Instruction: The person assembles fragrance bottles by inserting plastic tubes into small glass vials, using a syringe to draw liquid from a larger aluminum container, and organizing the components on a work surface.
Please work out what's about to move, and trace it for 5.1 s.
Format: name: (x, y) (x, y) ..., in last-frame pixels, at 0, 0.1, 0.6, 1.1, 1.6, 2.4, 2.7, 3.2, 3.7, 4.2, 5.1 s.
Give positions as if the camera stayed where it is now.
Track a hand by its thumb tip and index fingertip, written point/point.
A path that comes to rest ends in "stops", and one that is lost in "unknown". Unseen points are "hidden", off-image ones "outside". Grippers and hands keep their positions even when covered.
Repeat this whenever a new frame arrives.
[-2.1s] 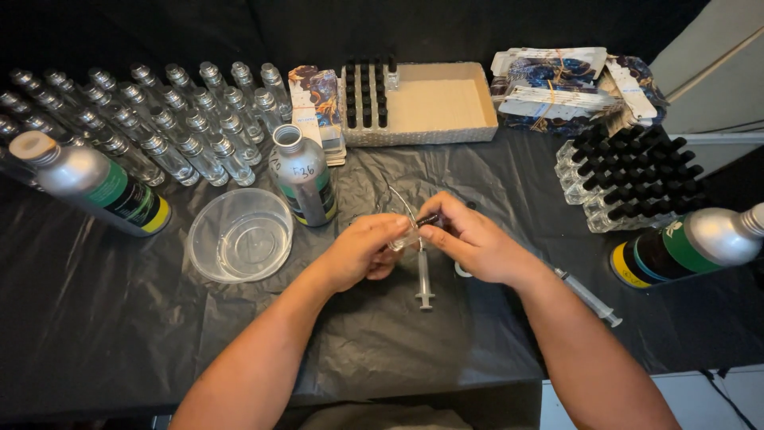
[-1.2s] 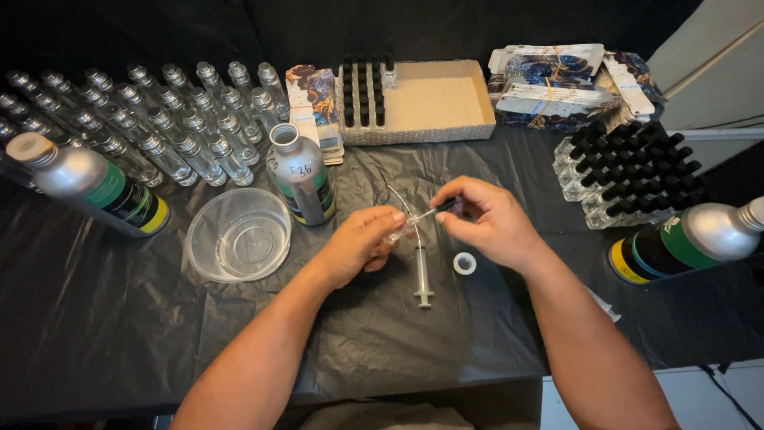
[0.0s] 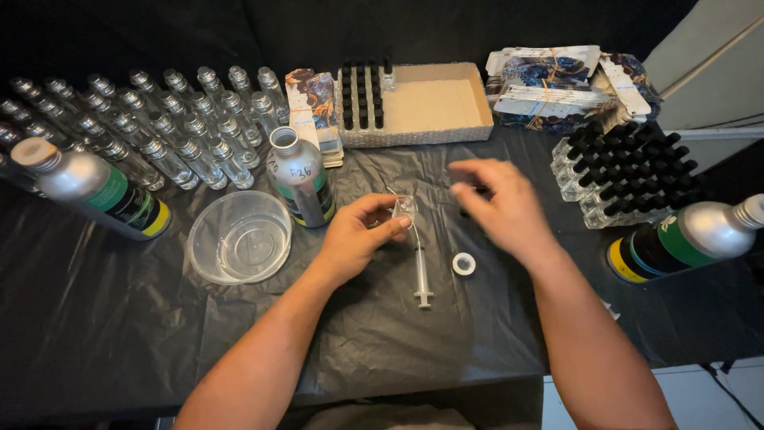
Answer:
small square glass bottle: (403, 208) (403, 209) (409, 211) (436, 191) (441, 191) (443, 187) (436, 190) (426, 196) (422, 203) (420, 204) (420, 214)
clear syringe with curved plastic tube: (421, 276) (421, 276) (421, 276) (421, 276) (424, 285) (403, 242) (284, 193) (151, 135) (234, 122) (235, 112) (234, 111)
left hand: (405, 223)/(403, 203) (408, 223)/(403, 200) (409, 226)/(401, 200) (414, 259)/(410, 228) (430, 325)/(431, 283) (404, 266)/(416, 242) (273, 215)/(273, 179) (122, 139)/(116, 120) (217, 108)/(229, 96) (211, 87)/(236, 78) (204, 72)/(238, 58)
right hand: (457, 188)/(453, 168) (429, 218)/(426, 184) (414, 228)/(407, 195) (438, 209)/(436, 173) (439, 208)/(440, 173) (441, 204)/(444, 170) (435, 207)/(433, 177) (428, 214)/(422, 184) (421, 220)/(417, 190) (419, 222)/(415, 191) (422, 231)/(414, 200)

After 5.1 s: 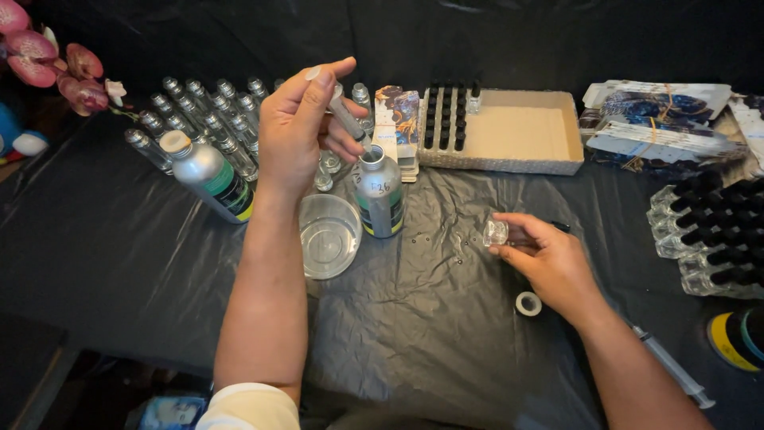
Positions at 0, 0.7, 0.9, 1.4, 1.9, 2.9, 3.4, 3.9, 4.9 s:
clear syringe with curved plastic tube: (341, 112) (338, 111) (338, 111) (345, 114) (345, 115) (325, 106) (318, 103) (316, 105) (264, 89)
left hand: (326, 76)/(353, 65) (318, 73)/(346, 57) (316, 72)/(344, 55) (334, 84)/(358, 64) (332, 84)/(357, 69) (303, 82)/(327, 61) (283, 74)/(318, 57) (287, 76)/(312, 59) (175, 61)/(263, 58)

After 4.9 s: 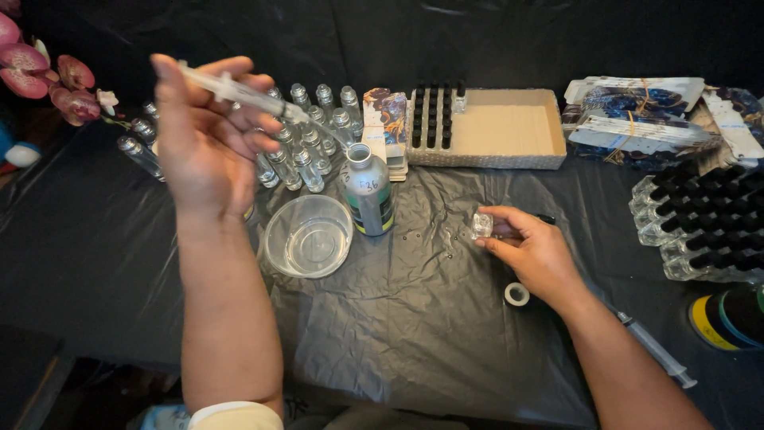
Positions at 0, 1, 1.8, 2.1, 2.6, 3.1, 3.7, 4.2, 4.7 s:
clear syringe with curved plastic tube: (248, 96) (363, 166) (391, 177) (394, 177) (403, 178) (401, 183) (407, 182) stops
left hand: (158, 70)/(247, 66) (296, 160)/(364, 153) (338, 164)/(389, 166) (351, 166)/(385, 167) (370, 177)/(393, 162) (366, 179)/(396, 161) (371, 189)/(399, 162) (367, 183)/(395, 162) (369, 184)/(398, 173)

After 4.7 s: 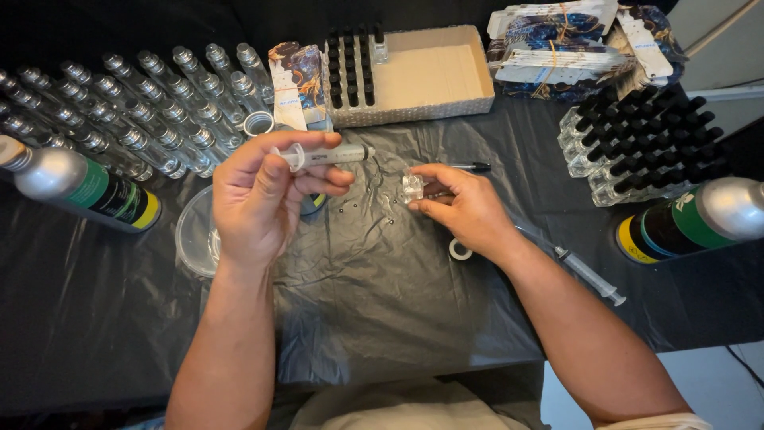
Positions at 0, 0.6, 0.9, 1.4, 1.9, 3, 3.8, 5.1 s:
small square glass bottle: (412, 188) (412, 188) (414, 187) (413, 188) (413, 189) (415, 186) (432, 161) (467, 146)
clear syringe with curved plastic tube: (327, 155) (324, 158) (324, 155) (332, 158) (326, 162) (306, 154) (408, 246) (409, 262)
left hand: (276, 161)/(314, 141) (278, 162)/(310, 131) (276, 173)/(310, 128) (286, 178)/(314, 131) (279, 169)/(315, 139) (245, 160)/(286, 137) (422, 286)/(422, 269) (421, 264)/(424, 240)
right hand: (413, 205)/(408, 173) (413, 205)/(408, 173) (414, 205)/(411, 171) (413, 206)/(412, 172) (414, 206)/(410, 172) (414, 204)/(409, 171) (430, 180)/(439, 138) (463, 159)/(479, 119)

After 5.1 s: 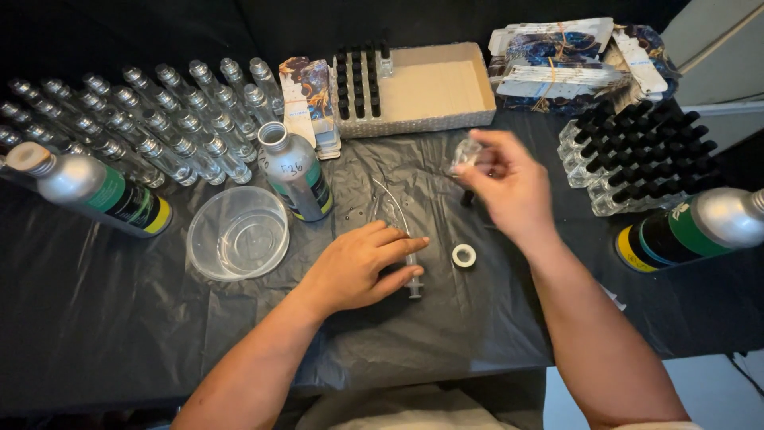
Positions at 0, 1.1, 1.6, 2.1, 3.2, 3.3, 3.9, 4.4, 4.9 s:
small square glass bottle: (466, 156) (448, 182) (497, 137) (460, 169) (444, 178) (425, 193) (419, 203) (396, 209) (388, 203)
left hand: (421, 269)/(424, 246) (418, 266)/(421, 245) (417, 264)/(420, 245) (417, 262)/(419, 245) (420, 259)/(420, 241) (416, 252)/(415, 233) (402, 232)/(401, 217) (404, 221)/(401, 193) (392, 216)/(388, 192)
right hand: (462, 169)/(477, 131) (455, 186)/(456, 149) (499, 143)/(520, 109) (463, 177)/(473, 132) (437, 194)/(442, 156) (426, 213)/(425, 172) (420, 221)/(415, 186) (396, 226)/(394, 187) (409, 217)/(406, 169)

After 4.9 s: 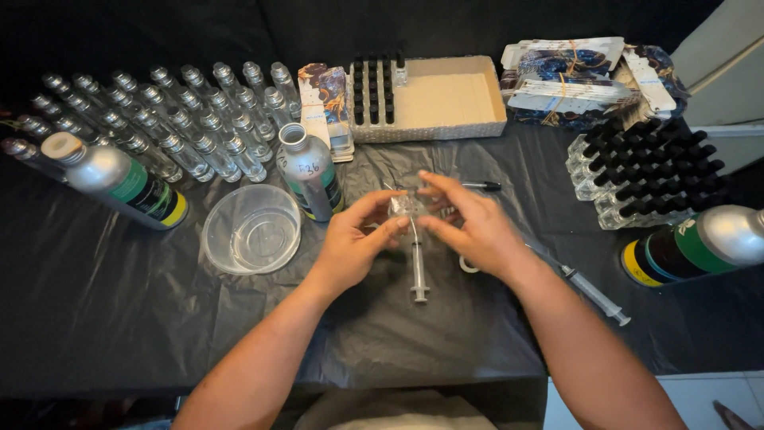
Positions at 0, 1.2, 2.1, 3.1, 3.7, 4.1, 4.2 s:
small square glass bottle: (402, 208) (249, 218) (250, 211) (254, 217) (232, 205) (231, 195) (223, 197)
left hand: (406, 221)/(403, 196) (246, 230)/(254, 205) (258, 224)/(252, 204) (271, 232)/(252, 222) (269, 207)/(238, 201) (244, 201)/(232, 187) (226, 191)/(221, 181)
right hand: (423, 222)/(422, 175) (433, 214)/(424, 185) (435, 212)/(426, 183) (438, 212)/(428, 186) (440, 207)/(433, 183) (445, 205)/(439, 179) (452, 201)/(447, 172)

